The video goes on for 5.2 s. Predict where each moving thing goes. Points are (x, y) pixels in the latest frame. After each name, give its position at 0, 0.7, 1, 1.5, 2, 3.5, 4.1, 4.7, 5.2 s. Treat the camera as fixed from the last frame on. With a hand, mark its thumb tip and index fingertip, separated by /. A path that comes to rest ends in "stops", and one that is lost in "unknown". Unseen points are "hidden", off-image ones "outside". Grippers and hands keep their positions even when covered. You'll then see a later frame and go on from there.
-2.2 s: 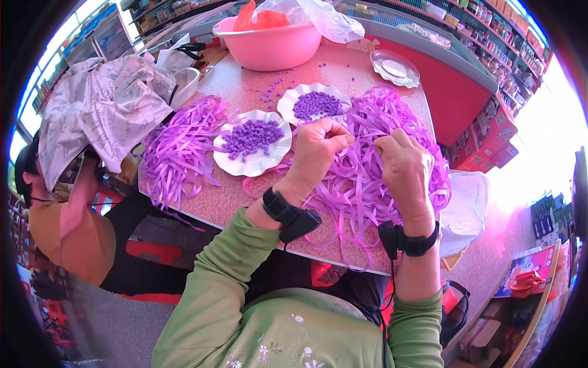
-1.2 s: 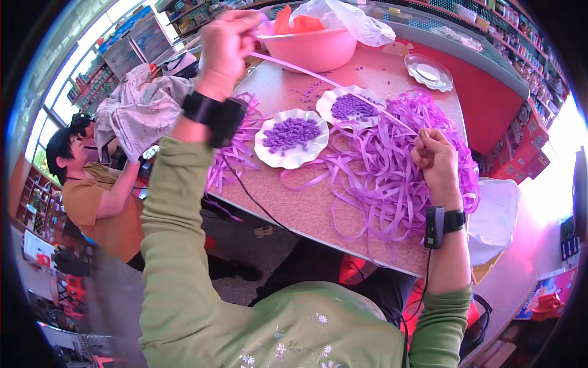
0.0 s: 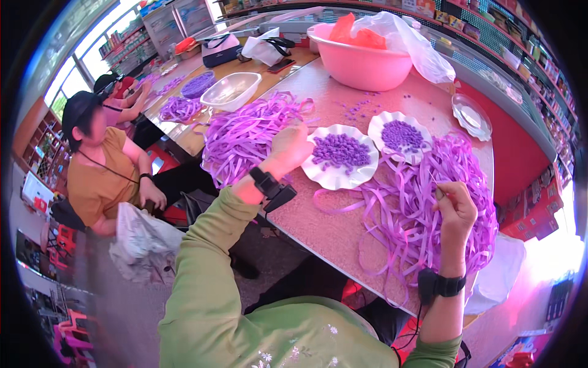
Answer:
left hand: (308, 142)/(304, 132) (352, 109)/(349, 111) (349, 104)/(348, 105) (432, 164)/(433, 162) (429, 178)/(435, 185) (426, 175)/(430, 172) (430, 182)/(435, 174) (397, 179)/(398, 175) (333, 170)/(331, 166)
right hand: (440, 193)/(439, 189) (437, 199)/(436, 195) (435, 198)/(435, 195) (451, 194)/(452, 190) (439, 189)/(441, 185) (444, 196)/(443, 188) (440, 196)/(440, 188) (444, 188)/(440, 180) (438, 191)/(434, 185)

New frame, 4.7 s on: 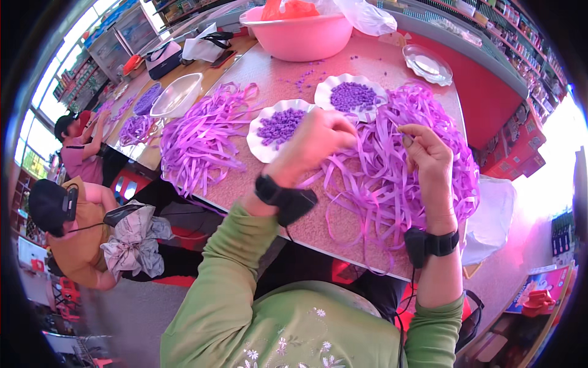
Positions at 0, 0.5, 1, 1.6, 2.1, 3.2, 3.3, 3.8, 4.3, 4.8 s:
thin metal needle: (397, 132) (390, 135) (363, 144) (365, 141) (366, 142) (391, 124) (395, 115) (410, 111) (399, 111) (402, 116)
left hand: (352, 140)/(353, 136) (288, 148)/(286, 144) (325, 132)/(329, 130) (345, 136)/(351, 135) (344, 137)/(349, 136) (309, 262)/(313, 258) (285, 296)/(290, 289) (268, 324)/(279, 313) (274, 319)/(284, 307) (364, 196)/(368, 189)
right hand: (405, 138)/(400, 130) (400, 142)/(393, 137) (382, 154)/(372, 145) (382, 154)/(378, 143) (383, 154)/(380, 145) (406, 130)/(394, 129) (410, 128)/(398, 124) (420, 122)/(410, 115) (409, 124)/(400, 117) (414, 126)/(403, 121)

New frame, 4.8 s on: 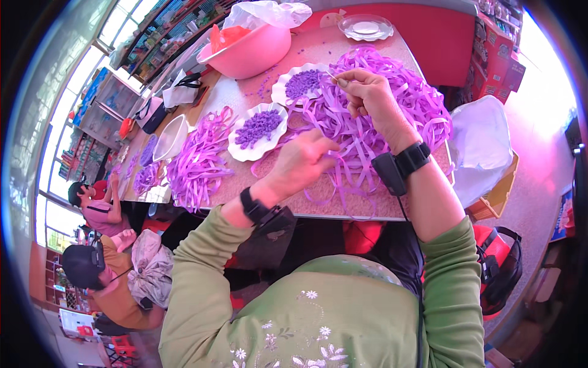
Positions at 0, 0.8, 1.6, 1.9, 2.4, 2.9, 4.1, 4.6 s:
thin metal needle: (331, 76) (321, 82) (399, 42) (370, 60) (318, 96) (367, 53) hidden (321, 102)
purple satin ribbon: hidden (316, 104) (327, 87) (318, 96) (315, 112) (326, 114) (299, 103) (314, 108)
left hand: (329, 155)/(329, 148) (306, 98)/(308, 94) (254, 94)/(259, 85) (273, 93)/(277, 85) (306, 99)/(307, 94) (317, 111)/(318, 110) (288, 97)/(299, 94) (304, 107)/(309, 104)
right hand: (343, 79)/(336, 80) (340, 88)/(332, 90) (402, 56)/(393, 52) (370, 75)/(364, 72) (335, 98)/(330, 101) (372, 65)/(369, 61) (329, 128)/(320, 125) (342, 104)/(332, 99)

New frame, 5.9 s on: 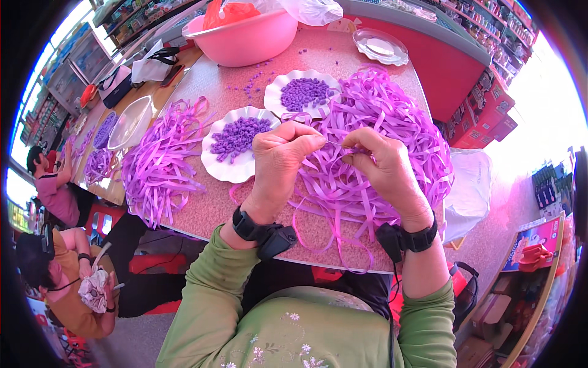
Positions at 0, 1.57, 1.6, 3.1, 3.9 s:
purple satin ribbon: (328, 149) (335, 158) (336, 159) (343, 161) (358, 112)
left hand: (318, 139)/(319, 141) (323, 151)/(330, 148) (324, 151)/(330, 148) (337, 152)/(338, 144) (308, 135)/(307, 140)
right hand: (353, 160)/(349, 145) (358, 152)/(355, 157) (359, 152)/(355, 157) (356, 157)/(347, 150) (410, 122)/(406, 116)

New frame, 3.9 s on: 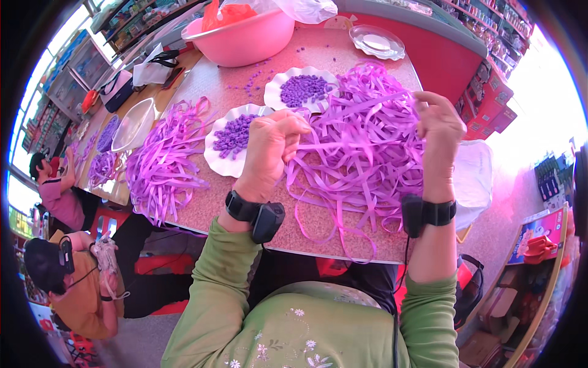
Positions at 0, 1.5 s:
left hand: (309, 128)/(308, 133) (254, 108)/(254, 105)
right hand: (408, 113)/(404, 107) (365, 130)/(357, 121)

